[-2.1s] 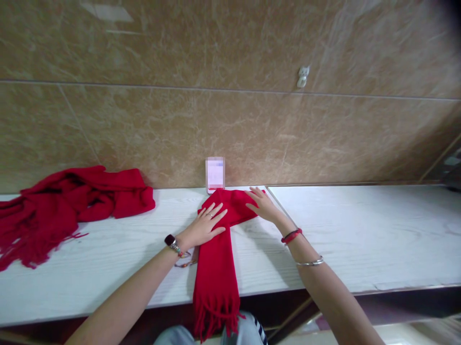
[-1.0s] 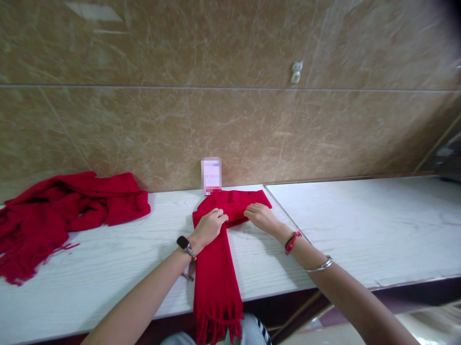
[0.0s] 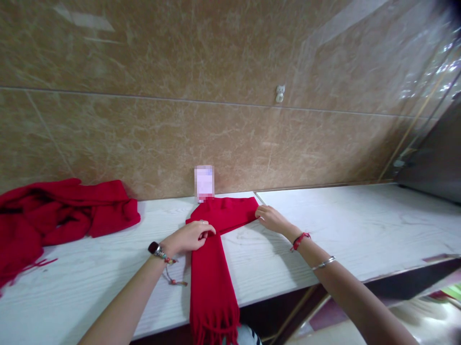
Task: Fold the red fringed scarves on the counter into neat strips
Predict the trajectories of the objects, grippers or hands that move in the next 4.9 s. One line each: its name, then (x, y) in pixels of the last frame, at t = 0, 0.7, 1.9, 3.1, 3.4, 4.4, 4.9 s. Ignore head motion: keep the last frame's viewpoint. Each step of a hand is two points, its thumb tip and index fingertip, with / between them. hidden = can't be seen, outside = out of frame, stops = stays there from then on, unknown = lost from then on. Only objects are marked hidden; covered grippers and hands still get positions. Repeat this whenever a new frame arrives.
folded red fringed scarf: (210, 247) (209, 248) (210, 250) (209, 249) (209, 247) (214, 245) (236, 245)
left hand: (204, 237)/(215, 237) (209, 235)/(217, 223) (195, 232)/(202, 233) (210, 236)/(209, 219) (210, 231)/(208, 213) (202, 227)/(199, 217) (215, 211)/(220, 207)
right hand: (260, 217)/(258, 221) (254, 219)/(250, 216) (216, 231)/(215, 233) (220, 228)/(217, 214) (224, 221)/(222, 206) (249, 212)/(252, 203) (255, 212)/(253, 202)

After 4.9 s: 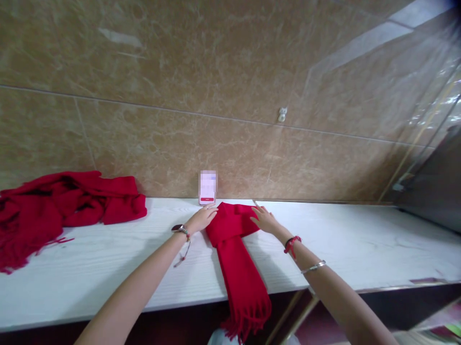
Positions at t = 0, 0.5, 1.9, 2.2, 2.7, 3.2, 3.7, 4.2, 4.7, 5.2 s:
folded red fringed scarf: (231, 247) (231, 248) (233, 248) (234, 247) (232, 247) (235, 251) (234, 241) (233, 236) (234, 239) (232, 242)
left hand: (215, 212)/(220, 210) (236, 219)/(242, 216) (223, 213)/(221, 218) (224, 217)/(223, 219) (223, 210)/(227, 212) (216, 228)/(220, 218) (216, 246)/(224, 234) (219, 250)/(221, 244) (218, 253)/(221, 254) (218, 248)/(218, 253)
right hand: (252, 218)/(251, 209) (256, 224)/(251, 216) (240, 221)/(233, 217) (240, 221)/(233, 215) (241, 219)/(234, 210) (227, 246)/(223, 227) (225, 261)/(222, 243) (227, 253)/(225, 259) (228, 263)/(224, 265) (224, 265)/(219, 270)

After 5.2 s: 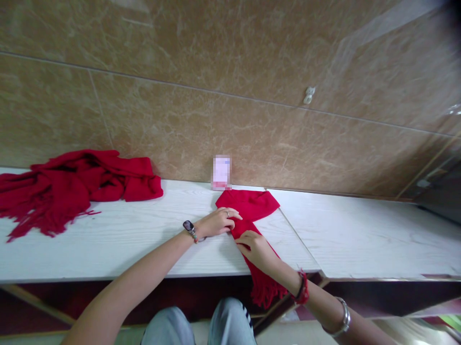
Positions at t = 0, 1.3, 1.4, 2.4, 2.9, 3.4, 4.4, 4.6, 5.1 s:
folded red fringed scarf: (246, 224) (247, 225) (247, 224) (245, 232) (249, 229) (265, 221) (271, 220) stops
left hand: (232, 229)/(232, 233) (235, 235)/(243, 222) (235, 236)/(244, 224) (234, 219)/(235, 202) (237, 214)/(240, 207) (254, 201)/(254, 193) (247, 198)/(245, 191) (247, 207)/(248, 200) (262, 220)/(267, 217)
right hand: (239, 244)/(233, 248) (245, 256)/(242, 236) (244, 257)/(242, 236) (259, 211)/(259, 201) (273, 208)/(275, 199) (288, 202)/(289, 195) (288, 206)/(288, 199) (278, 223)/(276, 215) (274, 232)/(271, 224)

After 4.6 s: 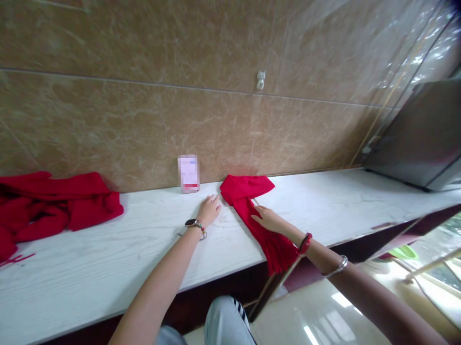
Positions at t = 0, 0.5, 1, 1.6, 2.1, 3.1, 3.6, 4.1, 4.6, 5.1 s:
folded red fringed scarf: (246, 211) (246, 212) (243, 211) (245, 213) (252, 210) (251, 209) (253, 210) (259, 217) stops
left hand: (221, 206)/(222, 198) (236, 216)/(242, 211) (229, 201)/(234, 193) (235, 198)/(236, 189) (245, 201)/(244, 189) (253, 185)/(253, 185) (251, 187)/(253, 186) (248, 206)/(246, 196) (219, 226)/(222, 216) (247, 220)/(252, 223)
right hand: (253, 214)/(251, 207) (250, 225)/(247, 217) (247, 227)/(247, 217) (266, 196)/(274, 189) (269, 189)/(274, 184) (261, 185)/(261, 186) (262, 188)/(258, 183) (251, 203)/(249, 193) unknown

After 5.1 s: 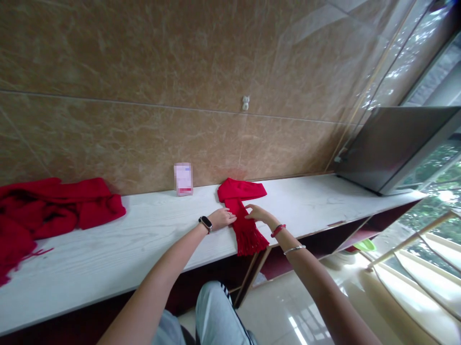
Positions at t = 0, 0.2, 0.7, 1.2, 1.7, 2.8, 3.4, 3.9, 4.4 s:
red fringed scarf: hidden hidden hidden hidden hidden hidden (93, 214) (89, 218) (105, 202)
left hand: (232, 220)/(236, 222) (231, 217)/(233, 221) (228, 218)/(232, 221) (230, 215)/(236, 209) (219, 208)/(219, 203) (170, 215)/(171, 209) (70, 226)/(42, 220) (41, 236)/(6, 236) (51, 228)/(16, 226)

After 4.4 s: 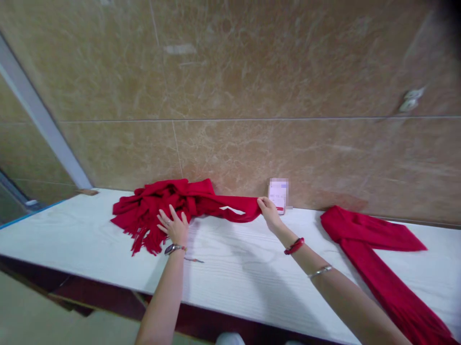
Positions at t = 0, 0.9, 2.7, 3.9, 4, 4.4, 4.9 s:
red fringed scarf: (225, 205) (225, 238) (276, 235) (302, 239) stops
heap of red fringed scarves: (158, 208) (158, 208) (182, 218) (191, 216) (193, 216) (190, 216) (166, 213)
left hand: (184, 214)/(170, 206) (205, 218)/(197, 208) (204, 214)/(197, 201) (197, 212)/(190, 200) (197, 212)/(190, 200) (191, 211)/(181, 201) (155, 210)/(142, 208)
right hand: (257, 198)/(256, 202) (233, 240)/(232, 233) (269, 205)/(276, 190) unknown

